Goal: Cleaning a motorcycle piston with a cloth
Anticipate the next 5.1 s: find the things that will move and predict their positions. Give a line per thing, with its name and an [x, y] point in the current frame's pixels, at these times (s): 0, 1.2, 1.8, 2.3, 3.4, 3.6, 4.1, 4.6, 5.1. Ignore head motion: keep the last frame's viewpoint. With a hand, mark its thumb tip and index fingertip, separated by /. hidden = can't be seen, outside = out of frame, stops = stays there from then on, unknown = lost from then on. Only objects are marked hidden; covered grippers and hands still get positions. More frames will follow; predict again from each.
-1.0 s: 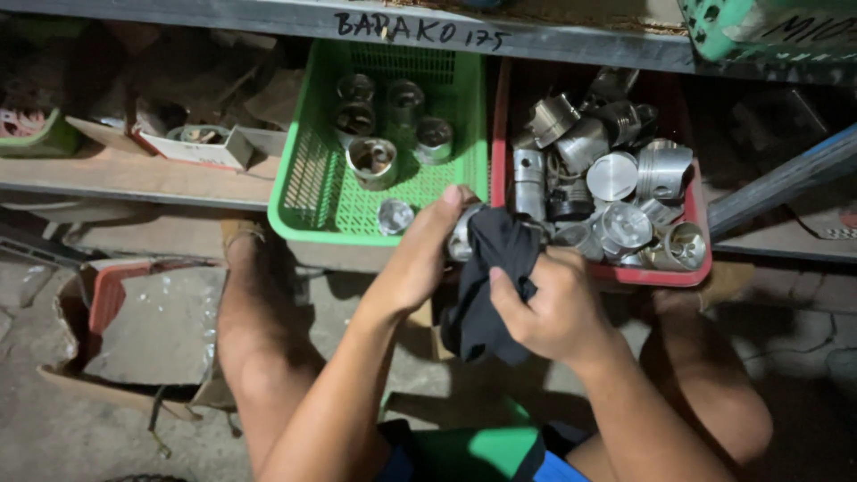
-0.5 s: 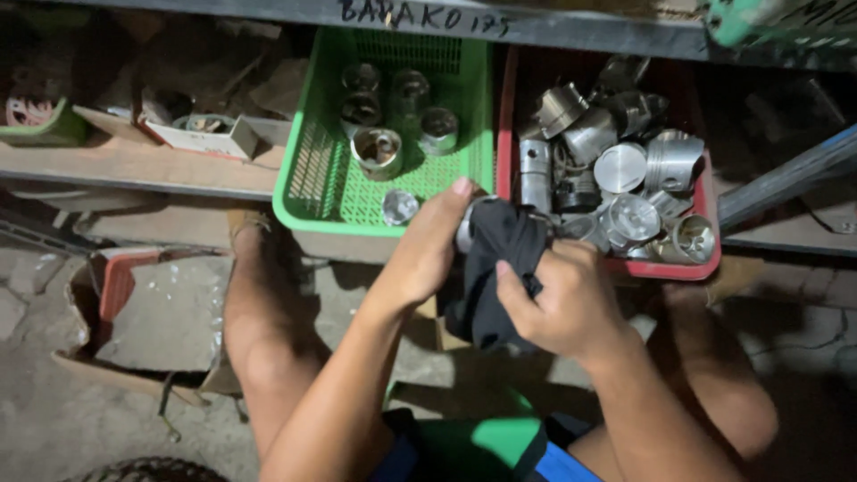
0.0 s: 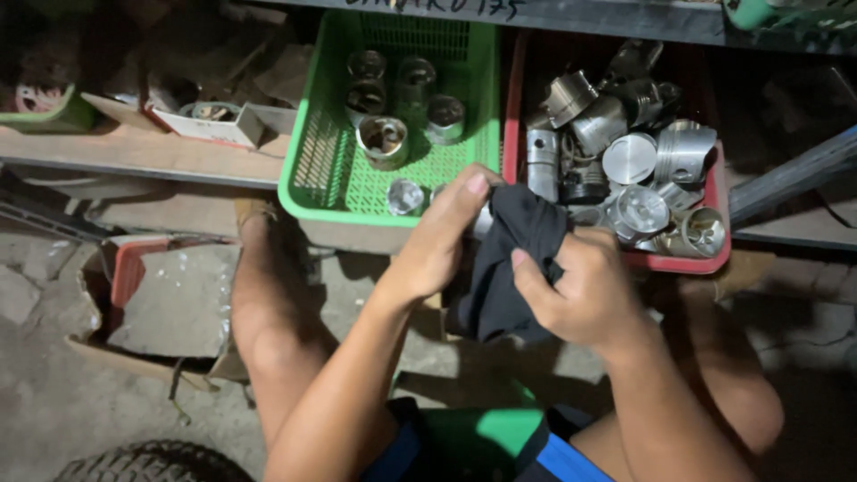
silver metal piston: [485, 217] [392, 222] [473, 206] [485, 211] [473, 201] [473, 203] [468, 211] [463, 199] [466, 200]
dark gray cloth: [512, 261] [423, 272] [487, 261] [501, 271] [502, 265] [504, 268] [503, 266] [507, 262] [498, 256]
left hand: [485, 178]/[513, 191] [362, 182]/[400, 189] [459, 178]/[483, 180] [473, 178]/[505, 190] [481, 200]/[492, 206] [483, 200]/[489, 208] [474, 180]/[493, 185] [482, 213]/[481, 176] [471, 208]/[491, 191]
right hand: [522, 253]/[535, 265] [431, 269]/[446, 269] [485, 257]/[493, 254] [493, 254]/[492, 243] [499, 260]/[493, 216] [499, 247]/[505, 252] [504, 261]/[512, 264] [519, 272]/[507, 252] [510, 271]/[506, 253]

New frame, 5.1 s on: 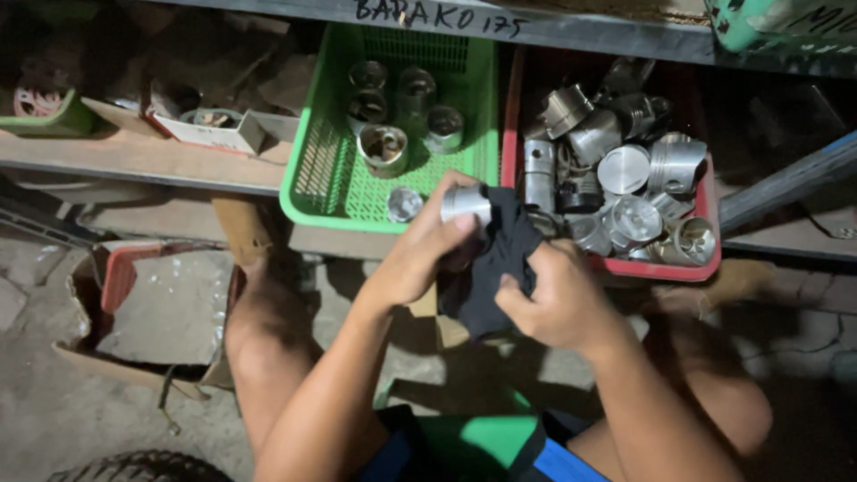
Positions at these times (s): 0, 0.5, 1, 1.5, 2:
silver metal piston: [466, 208] [460, 205] [479, 198] [483, 213] [487, 216]
dark gray cloth: [495, 262] [494, 273] [499, 278] [502, 256] [532, 280]
left hand: [471, 215]/[489, 199] [467, 207]/[477, 209] [485, 211]/[479, 169] [468, 186]/[493, 197] [465, 182]/[502, 203]
right hand: [507, 278]/[503, 259] [501, 280]/[486, 255] [502, 274]/[487, 250] [503, 263]/[507, 261] [520, 281]/[515, 269]

